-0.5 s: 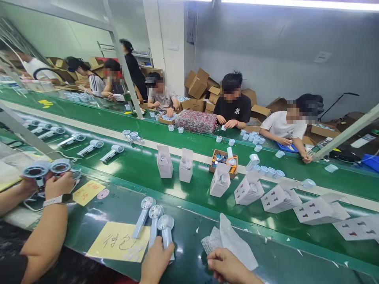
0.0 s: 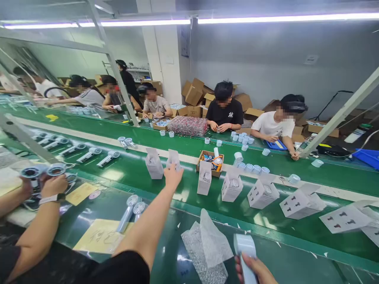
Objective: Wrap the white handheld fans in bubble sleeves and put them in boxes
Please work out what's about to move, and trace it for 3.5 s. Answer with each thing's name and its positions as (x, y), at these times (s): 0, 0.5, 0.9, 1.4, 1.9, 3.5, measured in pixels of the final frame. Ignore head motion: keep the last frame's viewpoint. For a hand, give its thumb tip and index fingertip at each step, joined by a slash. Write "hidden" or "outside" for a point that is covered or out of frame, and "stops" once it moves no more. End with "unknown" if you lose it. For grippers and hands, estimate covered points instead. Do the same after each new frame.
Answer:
white open product box: (174, 163) (182, 165) (196, 174) stops
white handheld fan: (246, 256) (263, 277) outside outside outside (254, 263)
white handheld fan: (139, 212) (139, 212) (139, 212) (139, 212) (139, 212) (147, 216)
bubble sleeve: (214, 239) (214, 239) (214, 239) (221, 251) (228, 240) (255, 263)
left hand: (181, 171)/(176, 168) (185, 168)/(183, 170) (213, 211)/(208, 211) (233, 266)/(233, 272) (238, 281)/outside (153, 223)/(150, 234)

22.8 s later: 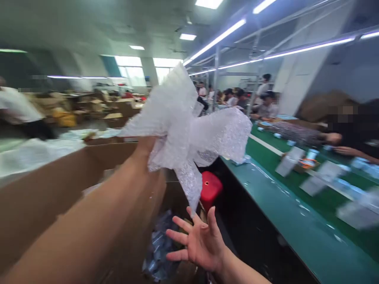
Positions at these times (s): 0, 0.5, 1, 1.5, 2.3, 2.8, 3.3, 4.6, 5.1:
bunch of bubble sleeves: hidden hidden (288, 181) (275, 182) (288, 169) stops
white handheld fan: hidden (243, 157) (243, 157) (245, 156) (284, 190) (286, 168) (283, 173) (296, 171) (339, 214)
bubble sleeve: hidden hidden hidden hidden hidden (282, 154) (281, 156) (298, 170) (339, 212)
right hand: (218, 207)/(189, 206) (340, 228)/(320, 221) (273, 193)/(277, 177) (265, 195)/(265, 184) (286, 184)/(285, 189) (289, 168)/(286, 169) (282, 172)/(280, 172) (318, 180)/(309, 189) (332, 207)/(345, 225)

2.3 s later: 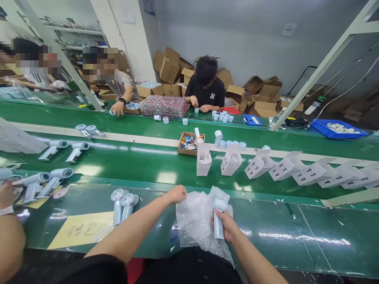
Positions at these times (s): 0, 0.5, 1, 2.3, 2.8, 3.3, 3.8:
white handheld fan: (219, 219) (225, 242) (224, 248) (257, 277) (269, 216) (261, 218) hidden
bubble sleeve: hidden (197, 203) (203, 228) (259, 271) (268, 214) (261, 218) hidden
white handheld fan: (127, 207) (127, 207) (127, 207) (127, 207) (128, 205) (188, 214) (265, 226)
left hand: (189, 196)/(187, 195) (199, 211)/(193, 211) (200, 215)/(205, 215) (243, 279)/(254, 270) (137, 207)/(137, 210) unknown
right hand: (214, 205)/(215, 209) (227, 239)/(213, 215) (221, 247)/(211, 225) (272, 240)/(266, 251) (264, 215)/(265, 207) (255, 207)/(257, 206) (268, 214)/(262, 214)

